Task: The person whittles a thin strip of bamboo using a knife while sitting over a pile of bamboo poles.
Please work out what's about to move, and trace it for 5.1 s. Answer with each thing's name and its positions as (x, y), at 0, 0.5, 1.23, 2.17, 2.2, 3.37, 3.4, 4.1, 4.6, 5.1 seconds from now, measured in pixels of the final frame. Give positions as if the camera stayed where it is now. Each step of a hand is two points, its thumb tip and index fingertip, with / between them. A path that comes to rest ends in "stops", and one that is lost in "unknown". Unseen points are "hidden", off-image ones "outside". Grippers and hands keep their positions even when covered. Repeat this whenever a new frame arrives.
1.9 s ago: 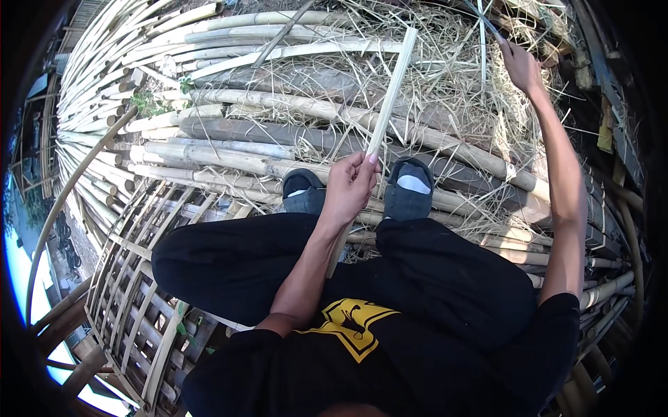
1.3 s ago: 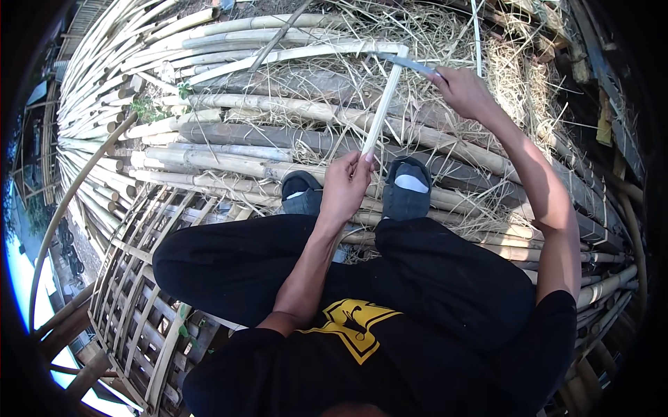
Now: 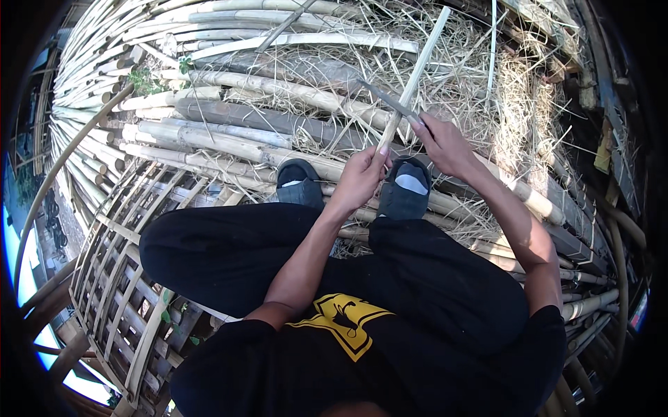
thin pale bamboo strip: (403, 104) (406, 97) (411, 88) (407, 138) (407, 137) (402, 133) (401, 133) (367, 131) (366, 150) (374, 149)
black-handled knife: (401, 109) (490, 68) (414, 97) (436, 103) (434, 99) (433, 59) (434, 59) (391, 103) (387, 118) (440, 85)
left hand: (387, 149)/(389, 167) (386, 152)/(386, 172) (394, 155)/(392, 147) (386, 159)/(376, 158) (386, 158)/(376, 159) (395, 149)/(394, 157) (395, 149)/(393, 157) (376, 130)/(384, 138) (380, 139)/(382, 147) (383, 143)/(390, 148)
right hand: (415, 121)/(421, 125) (490, 78)/(493, 95) (401, 116)/(409, 119) (461, 117)/(457, 100) (460, 114)/(456, 96) (441, 79)/(453, 75) (442, 78)/(453, 75) (398, 119)/(417, 128) (409, 124)/(417, 122) (430, 95)/(449, 112)

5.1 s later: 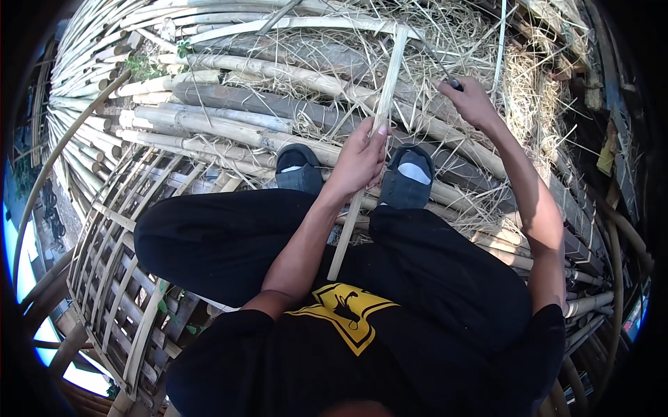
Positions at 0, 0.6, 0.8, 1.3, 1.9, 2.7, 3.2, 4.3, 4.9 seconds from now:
thin pale bamboo strip: (376, 136) (393, 159) (373, 140) (374, 140) (372, 135) (373, 135) (373, 141) (383, 147) (368, 134)
black-handled knife: (445, 74) (442, 63) (466, 62) (396, 118) (483, 60) (500, 51) (393, 114) (519, 50) (390, 101)
left hand: (386, 130)/(392, 136) (393, 155)/(387, 159) (386, 141)/(382, 149) (385, 132)/(385, 148) (377, 128)/(390, 138) (382, 129)/(392, 140) (386, 131)/(384, 145) (389, 154)/(386, 170) (374, 128)/(379, 143)
right hand: (435, 83)/(453, 102) (450, 83)/(458, 86) (463, 74)/(478, 93) (408, 127)/(418, 129) (481, 67)/(485, 84) (495, 64)/(500, 73) (418, 120)/(425, 121) (514, 62)/(518, 71) (407, 115)/(413, 112)

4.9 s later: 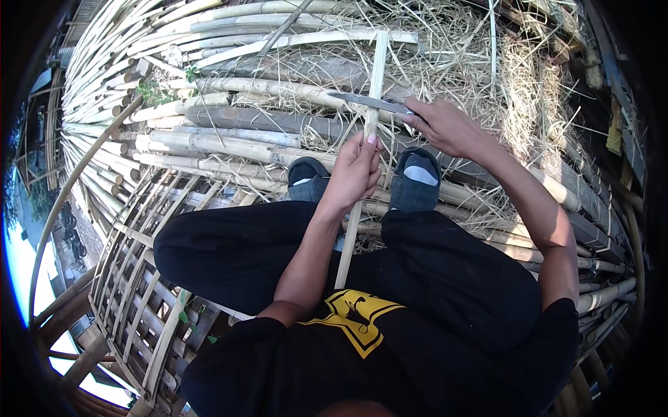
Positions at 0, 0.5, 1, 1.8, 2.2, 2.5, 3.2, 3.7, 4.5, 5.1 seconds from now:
thin pale bamboo strip: (368, 141) (369, 144) (370, 140) (363, 139) (368, 141) (389, 148) (378, 149) stops
black-handled knife: (388, 106) (396, 116) (454, 43) (500, 30) (397, 110) (468, 51) (407, 115) (503, 50) (408, 126) (489, 63)
left hand: (374, 134)/(381, 149) (377, 136)/(380, 153) (371, 135)/(379, 153) (365, 132)/(372, 150) (372, 132)/(377, 152) (389, 149)/(391, 171) (384, 146)/(379, 156) (382, 148)/(379, 158) (383, 149)/(375, 154) (380, 150)/(372, 161)
right hand: (405, 118)/(413, 115) (414, 116)/(423, 115) (460, 52)/(471, 71) (500, 40)/(506, 60) (414, 116)/(428, 119) (474, 57)/(485, 72) (424, 119)/(435, 119) (504, 54)/(510, 74) (426, 130)/(439, 132) (493, 69)/(499, 87)

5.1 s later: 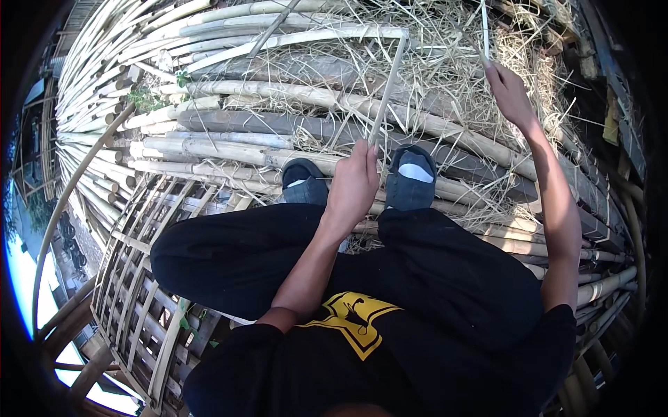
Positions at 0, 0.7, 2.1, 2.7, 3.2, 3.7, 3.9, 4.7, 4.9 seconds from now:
black-handled knife: (482, 57) (476, 57) (403, 78) (388, 119) (388, 121) (529, 45) (441, 75) (512, 29) (412, 83)
left hand: (374, 150)/(366, 161) (376, 147)/(374, 161) (376, 135)/(385, 135) (378, 133)/(378, 142) (377, 140)/(372, 149) (376, 143)/(375, 154) stops
right hand: (487, 63)/(493, 81) (482, 68)/(488, 89) (419, 93)/(433, 111) (405, 126)/(418, 128) (405, 128)/(417, 127) (524, 48)/(526, 68) (455, 85)/(467, 100) (513, 36)/(519, 55) (431, 89)/(447, 103)

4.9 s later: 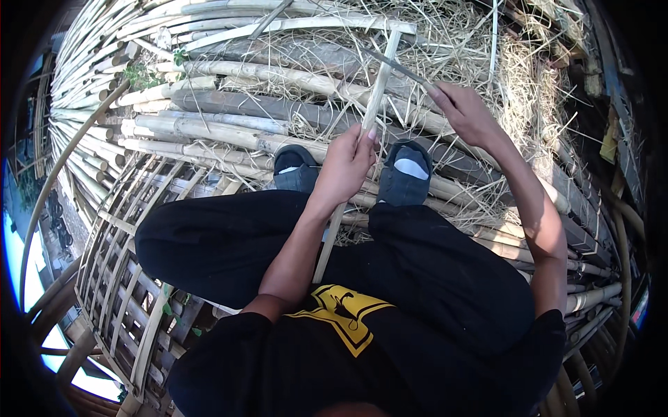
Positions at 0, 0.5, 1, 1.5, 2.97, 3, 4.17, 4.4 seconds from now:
thin pale bamboo strip: (362, 141) (367, 143) (364, 147) (364, 142) (368, 138) (366, 138) (382, 140) (391, 126)
black-handled knife: (415, 78) (393, 115) (541, 42) (392, 108) (488, 42) (462, 47) (419, 71) (446, 55)
left hand: (375, 132)/(376, 146) (375, 136)/(373, 151) (373, 144)/(371, 158) (372, 138)/(370, 151) (374, 137)/(377, 154) (373, 135)/(378, 153) (398, 144)/(405, 141) (394, 142)/(402, 144)
right hand: (435, 86)/(449, 102) (408, 120)/(422, 122) (535, 40)/(534, 55) (407, 118)/(421, 122) (491, 49)/(494, 73) (475, 58)/(482, 81) (398, 88)/(409, 99) (422, 68)/(432, 81)

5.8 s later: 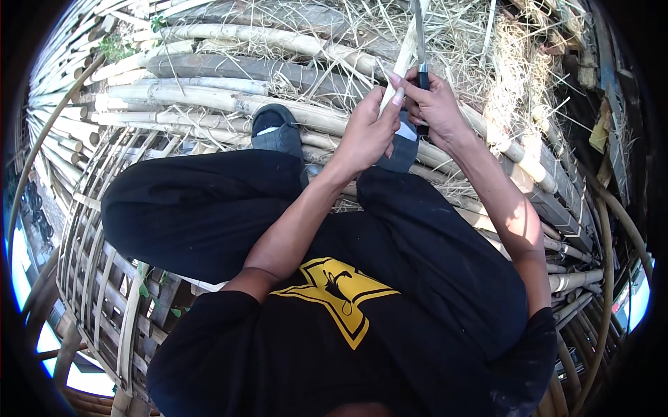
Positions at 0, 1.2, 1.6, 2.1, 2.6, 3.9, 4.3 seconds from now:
thin pale bamboo strip: (400, 71) (378, 44) (375, 37) (379, 41) (376, 40) (394, 49) (399, 47)
black-handled knife: (422, 60) (385, 76) (397, 54) (397, 62) (394, 67) (402, 71) (412, 55)
left hand: (399, 96)/(402, 106) (370, 86)/(378, 99) (366, 83)/(372, 95) (368, 91)/(376, 102) (366, 84)/(374, 102) (382, 92)/(382, 110) (385, 93)/(387, 112)
right hand: (397, 77)/(404, 83) (403, 87)/(416, 89) (408, 59)/(424, 61) (409, 70)/(422, 71) (405, 77)/(424, 77) (399, 89)/(414, 95) (420, 65)/(428, 70)

